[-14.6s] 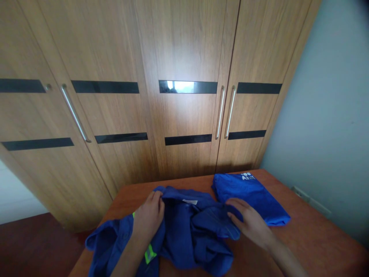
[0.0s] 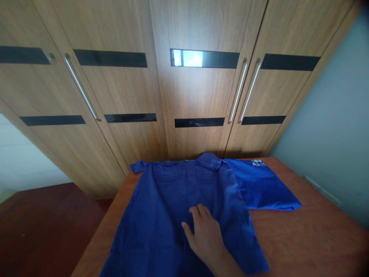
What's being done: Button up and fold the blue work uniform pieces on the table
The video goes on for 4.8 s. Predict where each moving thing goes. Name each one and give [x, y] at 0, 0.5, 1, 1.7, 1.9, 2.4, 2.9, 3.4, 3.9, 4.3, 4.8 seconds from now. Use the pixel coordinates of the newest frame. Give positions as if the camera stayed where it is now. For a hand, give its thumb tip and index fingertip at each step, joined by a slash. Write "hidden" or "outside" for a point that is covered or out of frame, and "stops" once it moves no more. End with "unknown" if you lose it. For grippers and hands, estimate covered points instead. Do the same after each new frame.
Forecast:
right hand: [188, 223]/[189, 216] [203, 223]/[198, 211] [198, 216]/[199, 207] [197, 223]/[192, 208] [196, 227]/[191, 209] [196, 229]/[189, 213] [197, 222]/[189, 213] [194, 214]/[188, 215] [193, 214]/[192, 213] [199, 234]/[190, 232] unknown

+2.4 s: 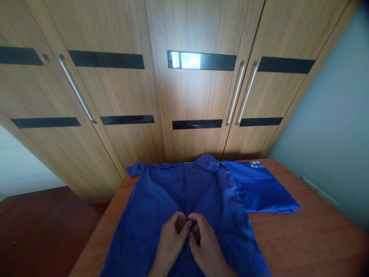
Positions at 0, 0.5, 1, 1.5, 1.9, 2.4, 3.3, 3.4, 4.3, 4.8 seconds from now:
blue work shirt with neon stripe: [186, 212] [185, 212] [185, 212] [186, 211] [186, 215] [185, 217] [183, 219] [183, 220] stops
left hand: [189, 220]/[189, 222] [186, 221]/[189, 223] [186, 220]/[188, 222] [185, 223]/[188, 222] [181, 245]/[191, 237] [178, 222]/[186, 219] [179, 223]/[182, 222] [181, 220]/[183, 221] [182, 214]/[187, 215] [182, 211]/[185, 210]
right hand: [195, 235]/[187, 219] [195, 227]/[187, 219] [192, 219]/[186, 221] [192, 219]/[190, 218] [197, 240]/[188, 238] unknown

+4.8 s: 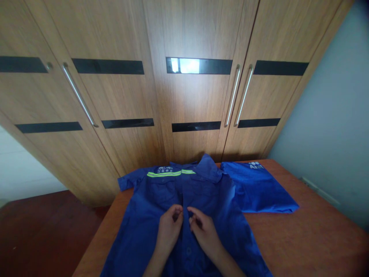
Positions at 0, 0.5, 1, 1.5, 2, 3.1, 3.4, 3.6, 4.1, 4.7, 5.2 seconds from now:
blue work shirt with neon stripe: [186, 222] [185, 222] [185, 222] [186, 223] [186, 223] [185, 219] [187, 218] [186, 217] [187, 214] stops
left hand: [183, 212]/[185, 212] [184, 207]/[185, 211] [185, 211]/[185, 213] [183, 211]/[185, 213] [183, 213]/[184, 216] [179, 196]/[182, 193] [180, 197]/[183, 195] [181, 192]/[184, 193] [184, 191]/[187, 190] [183, 190]/[186, 192] [183, 189]/[184, 192]
right hand: [191, 218]/[185, 211] [192, 231]/[185, 209] [190, 213]/[186, 214] [190, 213]/[187, 215] [189, 207]/[189, 212] [189, 198]/[186, 192] [192, 195]/[188, 190] [192, 196]/[187, 190] [192, 199]/[188, 189] [187, 205]/[184, 189] [187, 195]/[183, 190]

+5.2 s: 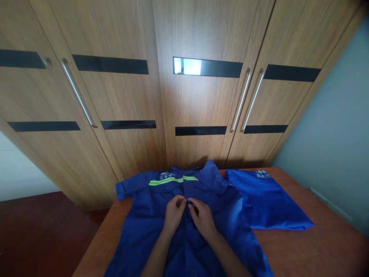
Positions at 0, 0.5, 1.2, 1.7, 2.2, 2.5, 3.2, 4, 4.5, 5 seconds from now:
blue work shirt with neon stripe: [187, 227] [188, 226] [185, 228] [186, 234] [185, 236] [188, 237] [192, 237] [192, 234] [192, 236] [191, 238]
left hand: [187, 199]/[187, 202] [186, 200]/[187, 202] [174, 195]/[177, 193] [179, 206]/[182, 209] [177, 206]/[181, 207] [182, 209]/[186, 206] [195, 202]/[195, 201] [191, 191]/[193, 189] [190, 196]/[191, 194] [189, 197]/[191, 198]
right hand: [191, 206]/[187, 200] [192, 199]/[188, 201] [192, 209]/[191, 212] [197, 222]/[195, 224] [192, 211]/[188, 204] [198, 199]/[196, 199] [208, 195]/[206, 194] [199, 190]/[196, 187] [193, 198]/[191, 195] [190, 209]/[185, 199]

